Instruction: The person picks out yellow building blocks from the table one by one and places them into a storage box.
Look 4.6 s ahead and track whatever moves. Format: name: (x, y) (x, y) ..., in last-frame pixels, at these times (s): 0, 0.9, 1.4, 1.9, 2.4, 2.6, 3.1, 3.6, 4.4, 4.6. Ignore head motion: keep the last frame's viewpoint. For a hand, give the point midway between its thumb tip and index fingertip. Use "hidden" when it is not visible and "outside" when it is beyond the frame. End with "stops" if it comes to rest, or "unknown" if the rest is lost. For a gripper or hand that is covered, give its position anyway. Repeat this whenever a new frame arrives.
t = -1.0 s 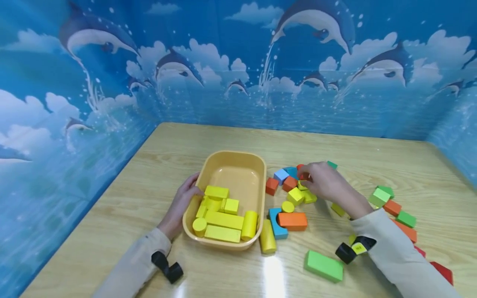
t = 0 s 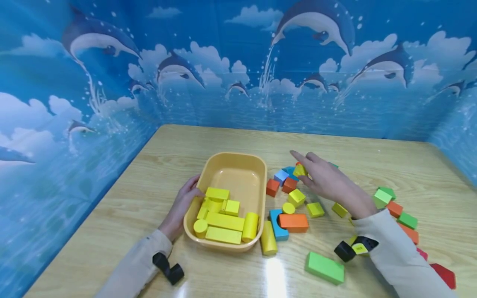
small yellow block: (300, 171) (246, 202) (243, 208) stops
large yellow cube: (363, 244) (363, 244) (363, 244) (363, 244) (363, 244) (363, 244) (363, 244) (360, 244) (263, 192) (251, 194)
right hand: (293, 171) (239, 206) (236, 205) (236, 208) (274, 184) (325, 197) (374, 221) (356, 241) (256, 192) (243, 197)

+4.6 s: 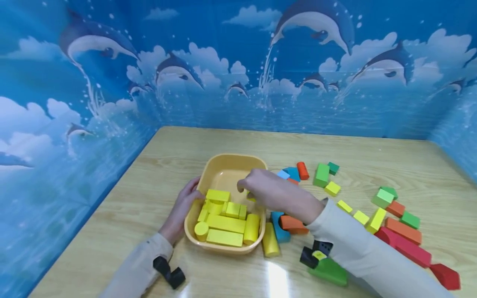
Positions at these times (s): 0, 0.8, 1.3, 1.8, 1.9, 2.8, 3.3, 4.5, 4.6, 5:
large yellow cube: (252, 195) (252, 206) stops
long flat yellow block: (376, 220) (376, 220) (376, 220) (371, 213) (371, 212) (362, 200) (251, 188) (241, 196) stops
right hand: (244, 198) (247, 202) (263, 181) (321, 204) (325, 204) (357, 205) (248, 188) (236, 195) stops

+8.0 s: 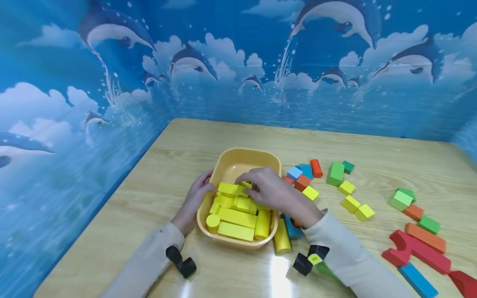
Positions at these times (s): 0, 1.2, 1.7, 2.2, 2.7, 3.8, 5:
small yellow block: (247, 186) (250, 188) (253, 194) stops
small yellow block: (347, 188) (347, 188) (347, 188) (347, 188) (347, 188) (347, 188) (328, 172)
right hand: (239, 189) (247, 186) (251, 194) (251, 190) (256, 181) (270, 190) (305, 177)

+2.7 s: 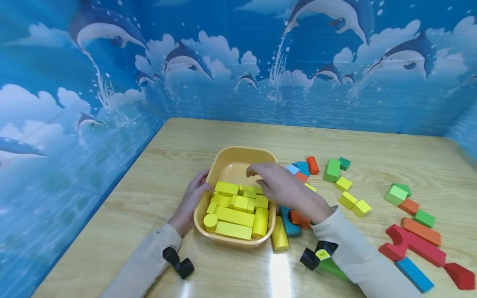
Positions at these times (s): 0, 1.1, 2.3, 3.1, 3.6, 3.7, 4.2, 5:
small yellow block: (344, 184) (344, 184) (324, 169) (242, 183) (240, 190) stops
right hand: (252, 180) (267, 188) (301, 174) (235, 186) (237, 194) (236, 194) (238, 188) (254, 176)

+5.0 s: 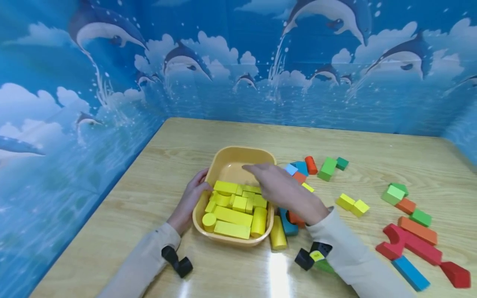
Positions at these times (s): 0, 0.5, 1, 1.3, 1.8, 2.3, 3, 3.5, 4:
long yellow cylinder: (277, 233) (277, 233) (277, 233) (281, 232) (272, 180) (226, 178) stops
short yellow cylinder: (298, 201) (298, 201) (298, 201) (298, 201) (298, 201) (298, 201) (298, 201) (301, 201) (284, 175)
right hand: (253, 175) (302, 193) (285, 223) (276, 232) (266, 192) (227, 179) (258, 161) (299, 202) (279, 178)

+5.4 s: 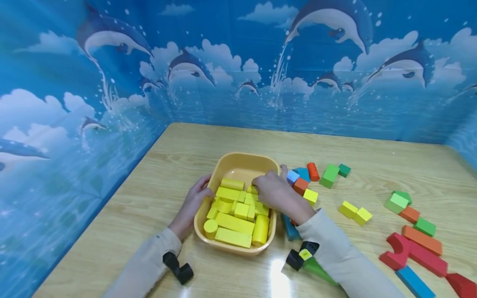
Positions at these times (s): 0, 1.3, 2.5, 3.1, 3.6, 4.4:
yellow cube: (310, 197) hidden (261, 183) (260, 186) (261, 192) (260, 192)
right hand: (255, 191) (265, 170) (254, 184) (254, 187) (262, 184) (338, 208)

